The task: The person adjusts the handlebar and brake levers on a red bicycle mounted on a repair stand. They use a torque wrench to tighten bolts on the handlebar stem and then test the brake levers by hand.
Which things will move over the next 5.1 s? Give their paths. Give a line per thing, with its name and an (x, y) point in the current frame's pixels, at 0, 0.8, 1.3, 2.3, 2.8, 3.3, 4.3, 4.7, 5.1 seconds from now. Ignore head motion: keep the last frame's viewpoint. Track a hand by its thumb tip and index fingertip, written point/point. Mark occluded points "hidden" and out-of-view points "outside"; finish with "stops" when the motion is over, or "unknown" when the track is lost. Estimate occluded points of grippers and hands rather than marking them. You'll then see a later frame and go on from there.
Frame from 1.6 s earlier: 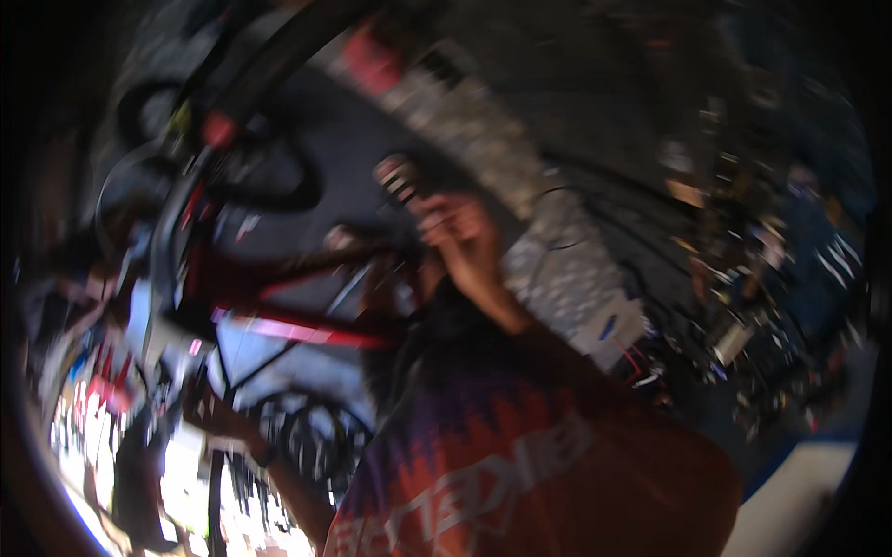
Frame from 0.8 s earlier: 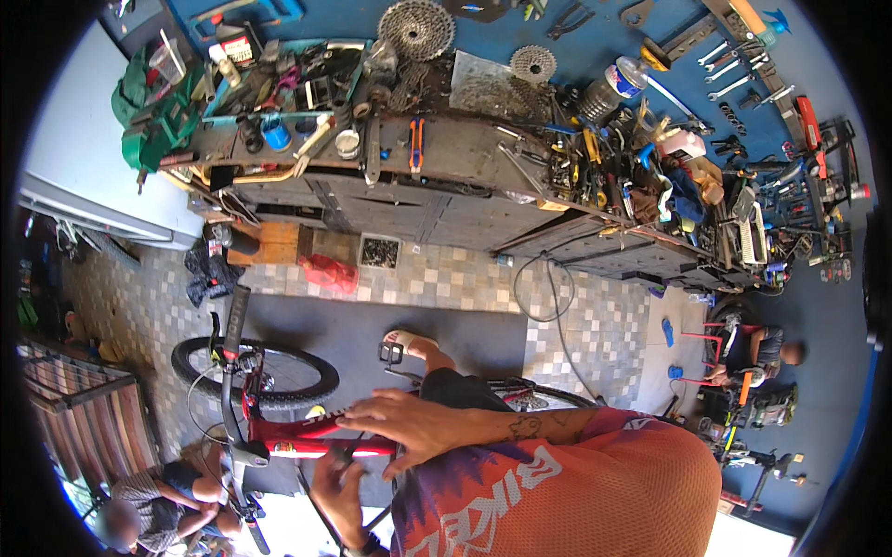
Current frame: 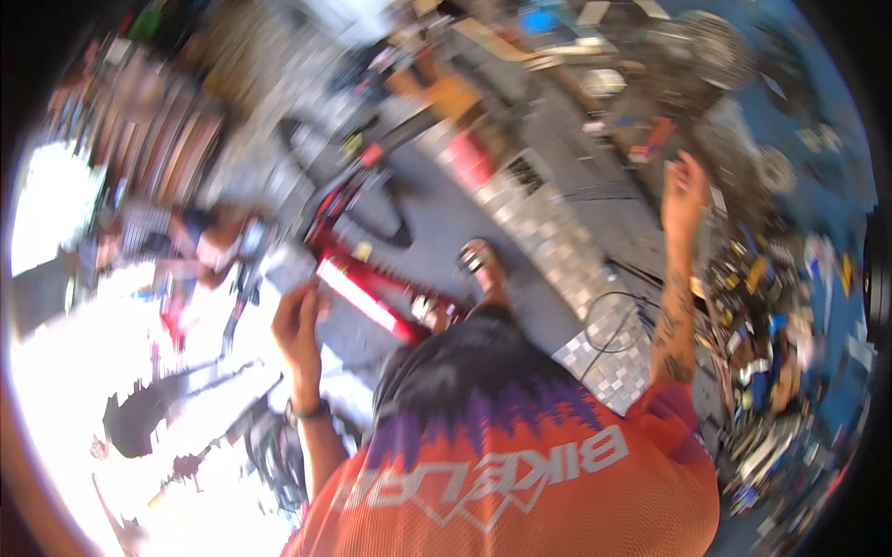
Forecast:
blue T-handle torque wrench: (778, 320) (778, 320) (778, 320) (778, 320) (778, 320) (778, 320) (789, 336) (776, 337) (764, 330)
small green T-handle hex key: (673, 157) (490, 200) (680, 156) stops
red mountain bicycle: (365, 299) (365, 299) (365, 299) (395, 293) (402, 326) (429, 316) (410, 303) stops
left hand: (308, 297)/(312, 287) (194, 489)/(185, 486) (218, 405)/(210, 391) (314, 239)/(274, 227) (320, 251)/(289, 240) (341, 249)/(312, 225) (694, 337)/(706, 313) (695, 326)/(698, 313) (679, 315)/(681, 302)
right hand: (668, 166)/(678, 155) (483, 220)/(480, 212) (451, 273)/(456, 261) (594, 377)/(589, 379) (639, 392)/(640, 391) (753, 349)/(762, 350) (791, 345)/(804, 317) (766, 338)/(793, 316) (751, 355)/(792, 322)

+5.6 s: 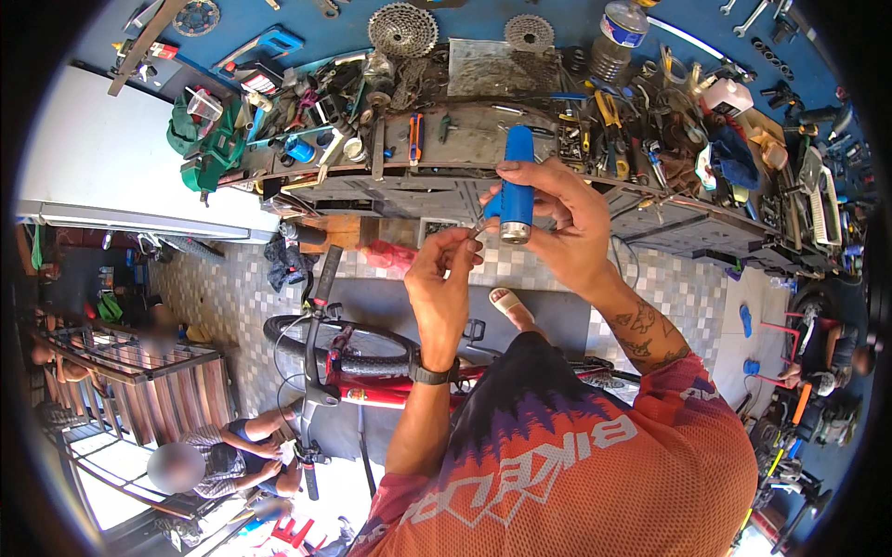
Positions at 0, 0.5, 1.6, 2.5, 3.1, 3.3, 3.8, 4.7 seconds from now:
blue T-handle torque wrench: (510, 195) (444, 270) (325, 287) (327, 301) (343, 308) (342, 309) (333, 308) (282, 377)
large green T-handle hex key: hidden hidden (426, 205) (426, 210) (424, 214) (429, 215) (459, 233) (500, 29)
left hand: (469, 244)/(465, 236) (419, 258)/(454, 243) (309, 282)/(337, 266) (317, 286)/(341, 296) (337, 285)/(353, 298) (338, 285)/(357, 302) (352, 287)/(370, 295) (280, 361)/(276, 340)
right hand: (507, 221)/(503, 172) (485, 116)/(477, 99) (429, 221)/(427, 189) (445, 218)/(426, 194) (446, 185)/(390, 191) (442, 211)/(412, 183) (460, 201)/(472, 241) (484, 38)/(501, 56)

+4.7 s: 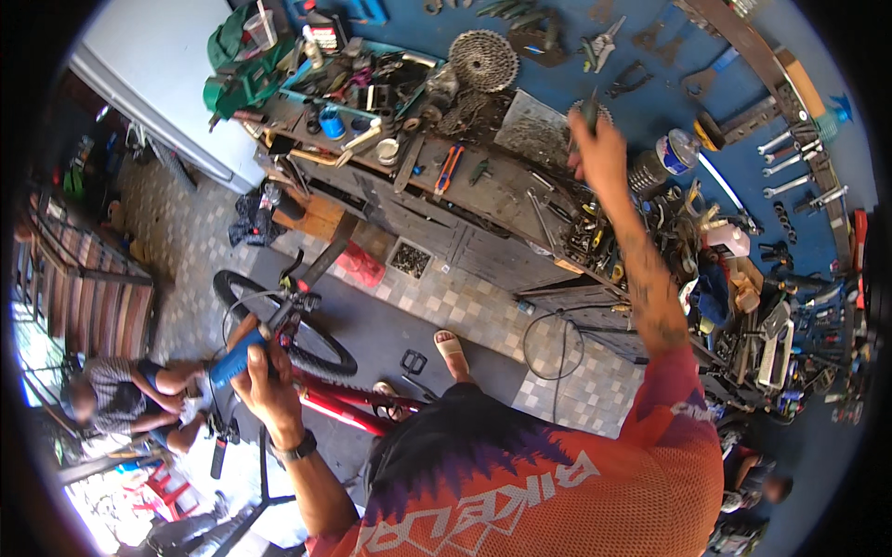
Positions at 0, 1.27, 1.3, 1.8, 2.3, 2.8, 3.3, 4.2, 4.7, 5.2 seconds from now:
blue T-handle torque wrench: (243, 359) (326, 348) (327, 348) (318, 367) (337, 454) (264, 457) (310, 456) (282, 423) (278, 430) (274, 435)
large green T-handle hex key: (588, 114) (530, 29) (530, 29) hidden hidden hidden hidden hidden hidden hidden
slim green T-handle hex key: hidden hidden hidden (522, 2) (482, 61) (361, 385) (327, 432) (346, 392) (343, 394) (333, 407)
red mountain bicycle: (341, 411) (341, 411) (341, 411) (341, 411) (341, 411) (341, 411) (341, 411) (334, 399) (325, 406) (313, 419)
left hand: (248, 343)/(246, 314) (291, 362)/(316, 337) (295, 361)/(318, 338) (275, 378)/(302, 326) (319, 448)/(327, 432) (252, 456)/(255, 448) (291, 454)/(299, 447) (271, 422)/(279, 414) (267, 429)/(273, 422) (262, 431)/(274, 428)
right hand: (572, 115)/(575, 136) (522, 34)/(534, 20) (520, 33)/(532, 19) (519, 6)/outside (469, 67)/(477, 37) (362, 382)/(361, 371) (313, 423)/(318, 416) (328, 378)/(318, 361) (324, 381)/(316, 361) (316, 399)/(309, 379)

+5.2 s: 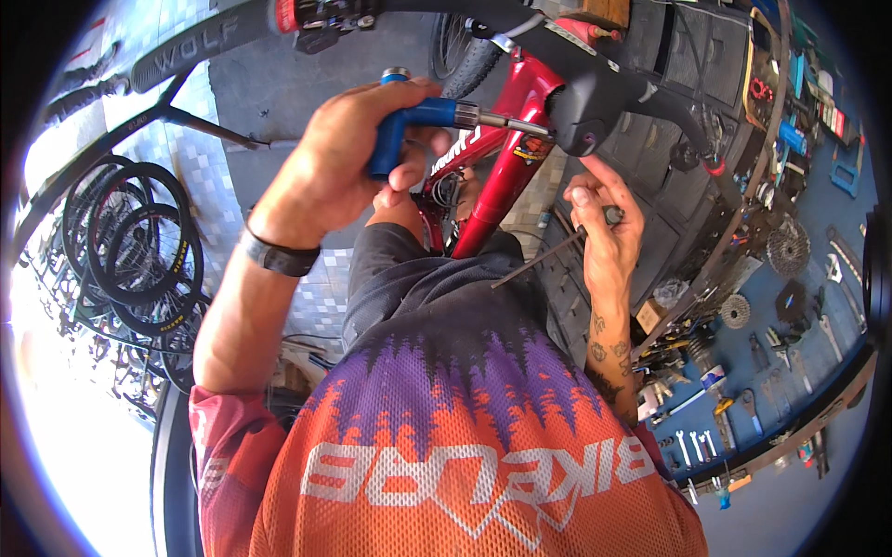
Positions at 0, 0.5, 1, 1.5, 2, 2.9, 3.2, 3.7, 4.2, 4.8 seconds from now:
blue T-handle torque wrench: (429, 114) (330, 101) (284, 96) (274, 102) (302, 103) (379, 110) (374, 114) (387, 113) (315, 158) (373, 302)
slim green T-handle hex key: (574, 235) (617, 182) (587, 158) (586, 156) (583, 153) (607, 166) (607, 162) (615, 165) (649, 208) (344, 197)
left hand: (421, 80)/(441, 104) (323, 68)/(319, 87) (279, 67)/(280, 88) (265, 73)/(286, 88) (292, 73)/(301, 86) (368, 103)/(364, 86) (358, 149)/(365, 100) (361, 109)/(387, 83) (312, 174)/(313, 144) (388, 240)/(392, 226)
right hand: (568, 190)/(580, 154) (632, 183)/(628, 174) (590, 153)/(599, 138) (583, 164)/(601, 138) (602, 154)/(584, 144) (658, 172)/(619, 160) (659, 170)/(620, 156) (667, 172)/(626, 153) (676, 200)/(652, 192) (373, 260)/(375, 172)

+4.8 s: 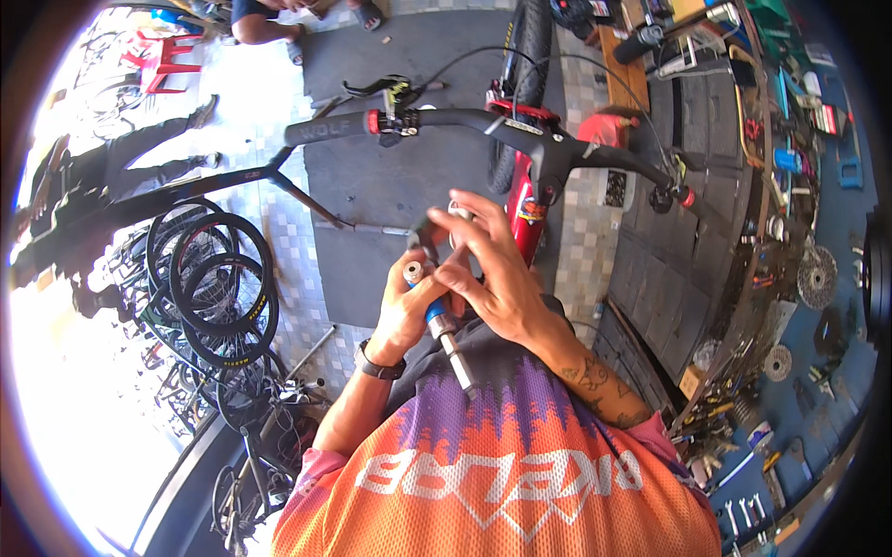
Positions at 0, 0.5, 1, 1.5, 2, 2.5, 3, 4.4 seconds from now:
blue T-handle torque wrench: (435, 312) (420, 274) (576, 348) (587, 265) (553, 224) (555, 208) (598, 208) (631, 230)
slim green T-handle hex key: (424, 237) (375, 249) (362, 262) (375, 212) (383, 216) (394, 220) (446, 220) (517, 228)
left hand: (448, 269)/(452, 263) (431, 269)/(409, 252) (365, 287)/(395, 265) (387, 223)/(374, 178) (379, 217)/(374, 191) (388, 219)/(390, 208) (441, 211)/(431, 194) (509, 191)/(512, 211)
right hand: (438, 270)/(442, 221) (449, 292)/(436, 258) (573, 349)/(559, 331) (587, 278)/(589, 254) (554, 238)/(555, 214) (557, 224)/(553, 197) (602, 201)/(613, 193) (653, 217)/(633, 200)

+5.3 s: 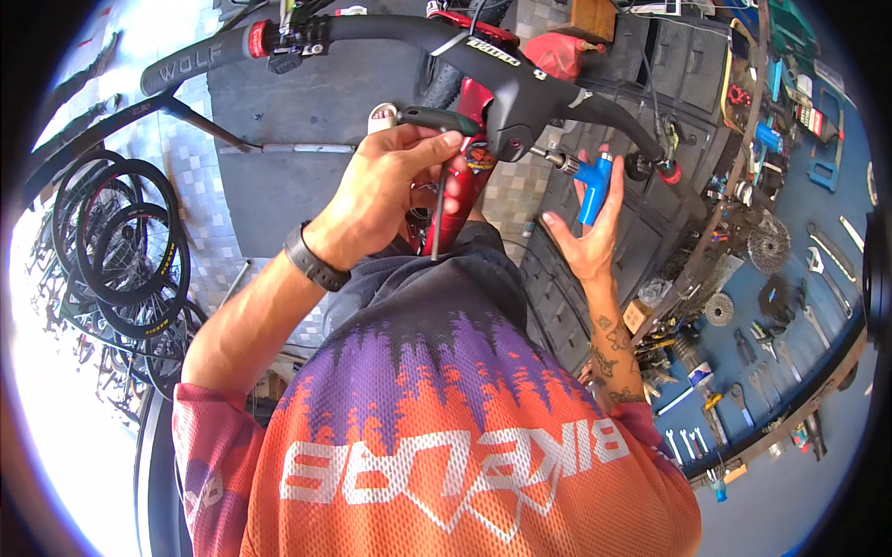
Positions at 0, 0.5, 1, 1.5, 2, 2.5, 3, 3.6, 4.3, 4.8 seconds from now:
blue T-handle torque wrench: (587, 175) (573, 160) (579, 164) (590, 167) (595, 157) (607, 148) (609, 149) (606, 152) (582, 139) (570, 138)
slim green T-handle hex key: (440, 136) (422, 116) (432, 117) (438, 110) (443, 104) (459, 97) (467, 94) (477, 96) (425, 89) (423, 83)
left hand: (455, 134)/(461, 147) (437, 122)/(449, 143) (453, 132)/(454, 153) (442, 127)/(462, 150) (442, 124)/(458, 146) (475, 110)/(473, 136) (487, 110)/(480, 138) (498, 112)/(484, 139) (444, 102)/(446, 131) (439, 94)/(446, 124)
right hand: (564, 199)/(616, 155) (569, 152)/(575, 140) (586, 140)/(566, 155) (628, 183)/(599, 149) (639, 149)/(596, 152) (643, 129)/(607, 144) (636, 119)/(615, 149) (616, 124)/(605, 165) (568, 148)/(583, 118) (578, 116)/(571, 136)

